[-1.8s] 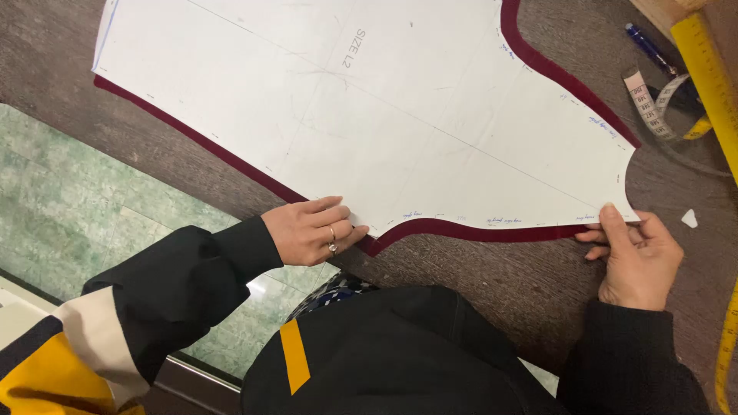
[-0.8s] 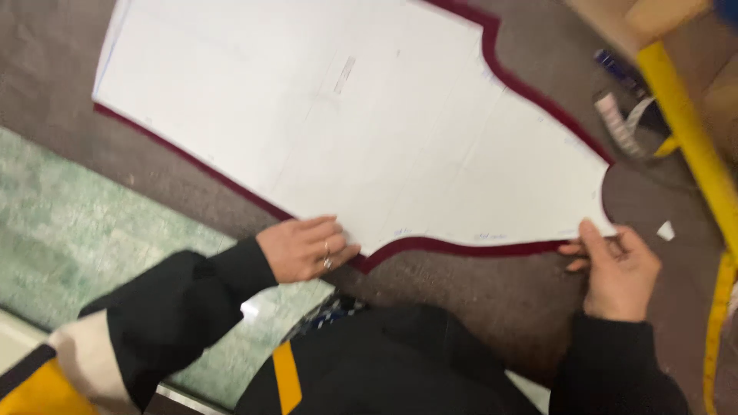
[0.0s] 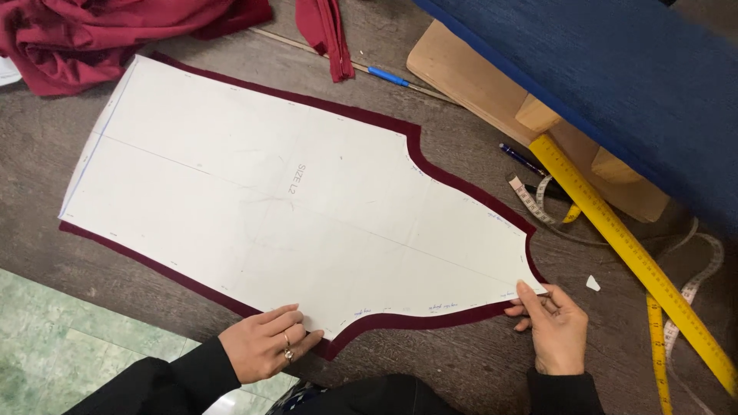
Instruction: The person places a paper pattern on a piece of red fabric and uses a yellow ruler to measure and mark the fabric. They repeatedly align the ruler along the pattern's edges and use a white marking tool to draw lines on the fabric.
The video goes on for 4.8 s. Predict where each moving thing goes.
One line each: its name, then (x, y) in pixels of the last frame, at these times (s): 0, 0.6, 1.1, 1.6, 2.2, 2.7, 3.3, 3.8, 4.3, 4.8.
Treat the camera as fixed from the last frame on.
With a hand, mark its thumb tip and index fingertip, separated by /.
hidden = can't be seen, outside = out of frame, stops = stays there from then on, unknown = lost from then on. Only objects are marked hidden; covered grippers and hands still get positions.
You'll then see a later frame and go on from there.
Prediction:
white paper sleeve pattern: (296, 209) (296, 210) (296, 210) (296, 209) (296, 209) (296, 208) (294, 209) (305, 209) (312, 205) (313, 206)
left hand: (300, 341)/(323, 331) (303, 336)/(323, 331) (301, 339)/(323, 331) (303, 338)/(324, 329) (331, 320)/(315, 317) (329, 331)/(330, 306) (327, 334)/(365, 285) (320, 334)/(372, 279) (321, 332)/(377, 279) (325, 334)/(379, 280)
right hand: (521, 287)/(520, 290) (523, 284)/(528, 292) (524, 281)/(535, 292) (524, 281)/(536, 296) (523, 281)/(534, 292) (523, 281)/(533, 292) (519, 288)/(523, 293) (530, 288)/(523, 299) stops

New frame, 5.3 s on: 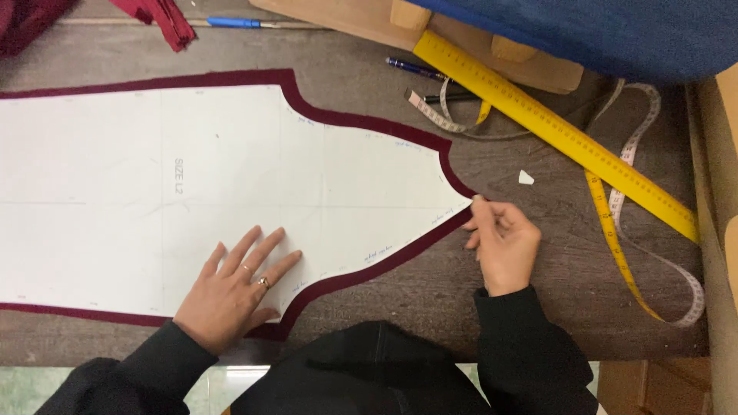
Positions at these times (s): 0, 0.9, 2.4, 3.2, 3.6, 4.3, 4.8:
right hand: (479, 199)/(473, 215) (444, 243)/(425, 224) (393, 242)/(425, 211) stops

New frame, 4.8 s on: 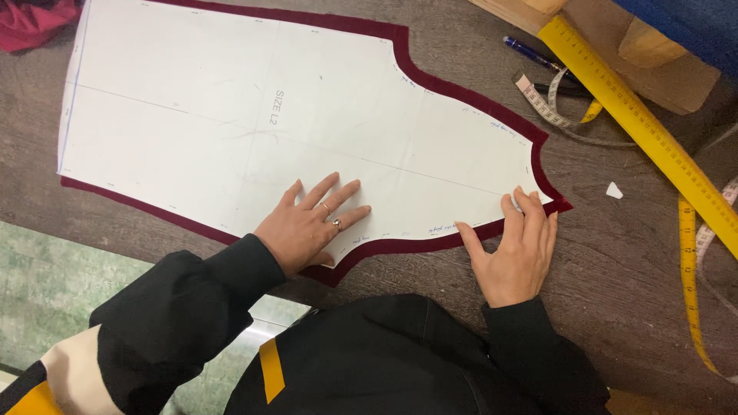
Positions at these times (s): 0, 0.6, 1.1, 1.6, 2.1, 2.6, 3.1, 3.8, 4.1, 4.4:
white paper sleeve pattern: (280, 141) (282, 138) (284, 135) (284, 135) (279, 142) (279, 142) (281, 139) (280, 142) (284, 142) (262, 119)
left hand: (325, 265)/(365, 208) (325, 266)/(364, 209) (332, 267)/(368, 207) (331, 268)/(369, 208) (335, 268)/(370, 207) (326, 264)/(368, 209) (326, 266)/(368, 210) (326, 266)/(367, 209) (318, 235)/(314, 182) (29, 232)/outside
right hand: (459, 225)/(504, 200) (459, 227)/(504, 200) (461, 226)/(504, 200) (459, 227)/(504, 199) (459, 226)/(505, 199) (433, 201)/(453, 165) (523, 178)/(531, 163) (518, 195)/(516, 194) (508, 196)/(517, 161) (547, 176)/(553, 144)

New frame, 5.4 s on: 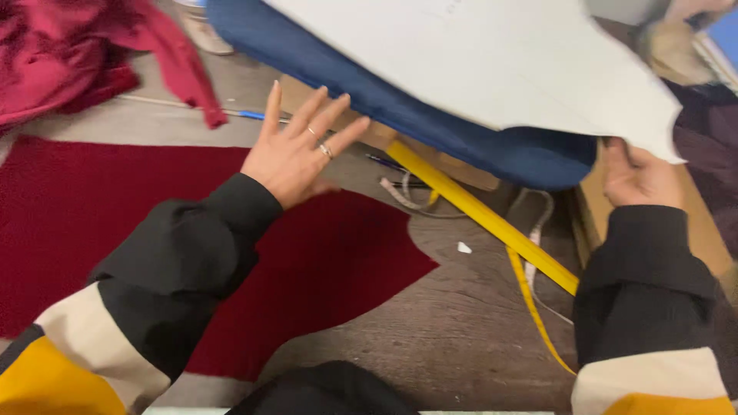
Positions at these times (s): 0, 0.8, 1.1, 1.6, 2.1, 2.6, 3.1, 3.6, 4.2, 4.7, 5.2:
white paper sleeve pattern: (473, 40) (325, 156) stops
long yellow ruler: (482, 216) (484, 227) (485, 223) (442, 248) (367, 227) (372, 298) (261, 246) (239, 230) (251, 246) (286, 251) (307, 252)
left hand: (337, 195)/(365, 119) (254, 285)/(255, 248) (160, 337)/(137, 303) (92, 319)/(62, 291) (30, 266)/(4, 232) (53, 280)/(52, 248) (54, 252)/(75, 244) (63, 218)/(53, 210) (85, 233)/(84, 225) (102, 237)/(103, 226) (96, 238)/(102, 242)
right hand: (624, 143)/(644, 115) (487, 248)/(500, 218) (493, 240)/(494, 215) (440, 264)/(440, 230) (367, 254)/(377, 216) (456, 242)/(448, 251) (400, 250)/(401, 239) (429, 253)/(434, 252) (440, 275)/(432, 266) (437, 274)/(428, 266) (458, 274)/(455, 267)

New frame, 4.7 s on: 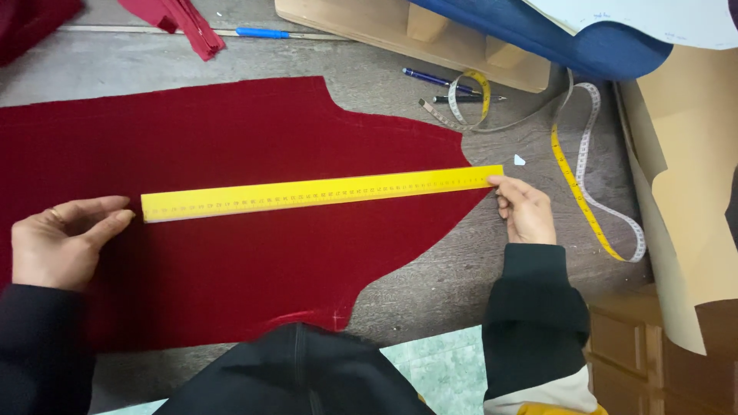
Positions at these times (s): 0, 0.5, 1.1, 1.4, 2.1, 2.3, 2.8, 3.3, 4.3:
long yellow ruler: (329, 191) (343, 188) (331, 189) (315, 185) (320, 187) (332, 186) (347, 184) (349, 184) (340, 187)
left hand: (126, 213)/(121, 200) (117, 216)/(124, 219) (127, 211)/(133, 214) (117, 192)/(110, 203) (122, 200)/(119, 208) (127, 202)/(126, 207) (129, 201)/(130, 209) (132, 203)/(132, 213) (141, 198)/(132, 195)
right hand: (502, 184)/(490, 178) (514, 182)/(509, 174) (515, 178)/(505, 174) (511, 180)/(498, 174) (508, 182)/(498, 176) (510, 179)/(501, 176) (516, 176)/(506, 171) (518, 175)/(510, 168) (520, 175)/(508, 175)

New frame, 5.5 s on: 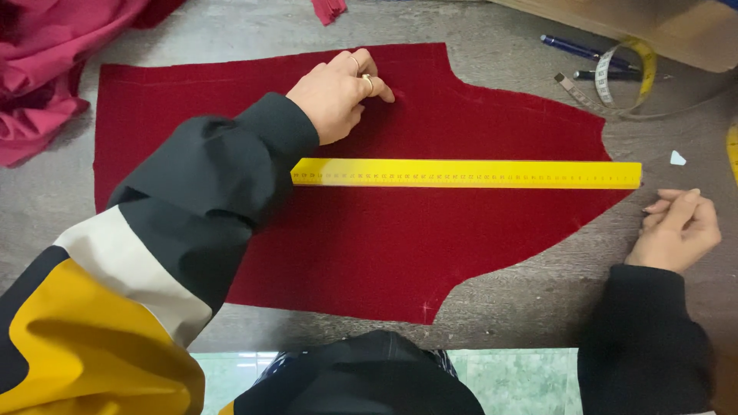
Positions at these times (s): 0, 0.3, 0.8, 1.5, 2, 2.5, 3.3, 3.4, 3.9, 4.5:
left hand: (356, 101)/(390, 96) (360, 97)/(389, 92) (379, 102)/(406, 97) (397, 101)/(425, 89) (318, 107)/(349, 106) (346, 103)/(374, 93) (361, 102)/(386, 92) (363, 105)/(384, 96) (247, 213)/(236, 179) (193, 251)/(194, 220)
right hand: (695, 192)/(661, 196) (694, 192)/(662, 196) (694, 192)/(661, 197) (697, 191)/(661, 196) (691, 188)/(657, 194) (689, 188)/(656, 193) (692, 189)/(658, 196) (693, 189)/(659, 195) (649, 195)/(641, 199) (501, 249)/(505, 236)

